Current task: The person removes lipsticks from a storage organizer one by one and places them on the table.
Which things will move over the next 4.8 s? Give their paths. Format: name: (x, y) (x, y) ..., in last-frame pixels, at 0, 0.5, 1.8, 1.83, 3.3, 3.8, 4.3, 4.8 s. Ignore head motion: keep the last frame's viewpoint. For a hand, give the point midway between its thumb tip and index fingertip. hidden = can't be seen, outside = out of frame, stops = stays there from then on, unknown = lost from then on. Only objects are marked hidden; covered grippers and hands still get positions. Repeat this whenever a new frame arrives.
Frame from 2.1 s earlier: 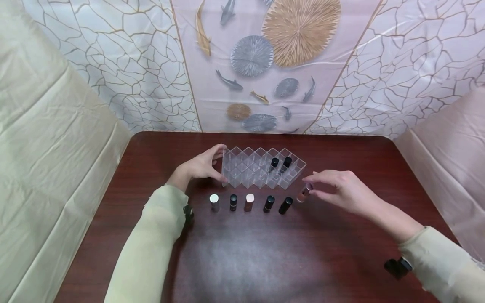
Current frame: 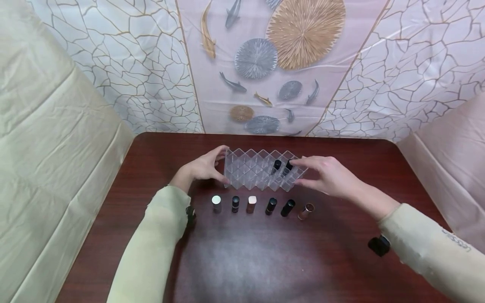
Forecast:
black lipstick with gold band: (276, 167) (276, 167) (276, 166) (276, 166) (281, 156) (286, 155) (298, 160) (309, 166)
right hand: (297, 173) (287, 162) (279, 162) (279, 161) (286, 149) (292, 146) (305, 151) (316, 157)

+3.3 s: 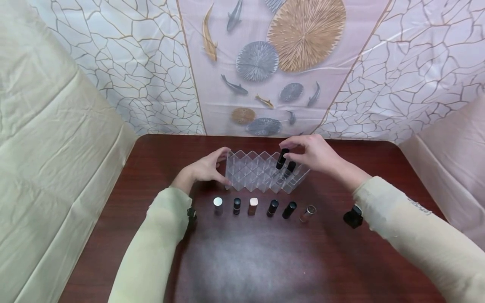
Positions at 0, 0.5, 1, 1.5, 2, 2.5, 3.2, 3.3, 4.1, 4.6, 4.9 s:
black lipstick with gold band: (282, 158) (287, 156) (299, 162) (311, 168) (321, 178) (329, 190) (330, 208) (329, 210) (327, 213) stops
right hand: (287, 151) (293, 148) (306, 152) (317, 159) (327, 169) (337, 183) (337, 201) (337, 202) (334, 207) (333, 208) (333, 203)

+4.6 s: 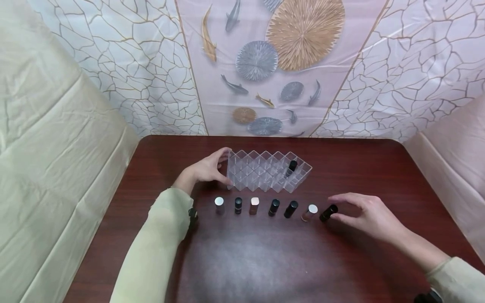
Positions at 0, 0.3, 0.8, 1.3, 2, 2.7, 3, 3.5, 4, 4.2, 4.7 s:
right hand: (335, 208) (335, 202) (333, 190) (327, 178) (313, 160) (302, 158) (301, 161) (297, 163) (296, 163) (295, 163) (297, 160)

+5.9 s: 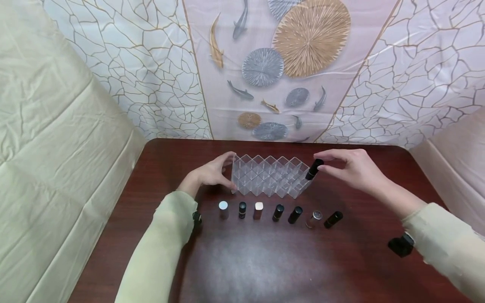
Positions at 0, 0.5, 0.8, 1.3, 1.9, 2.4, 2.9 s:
black lipstick tube: (314, 169) (332, 180) (342, 188) (352, 200) (358, 214) (354, 219) (353, 220)
right hand: (321, 162) (340, 173) (352, 181) (362, 193) (368, 208) (364, 213) (362, 216)

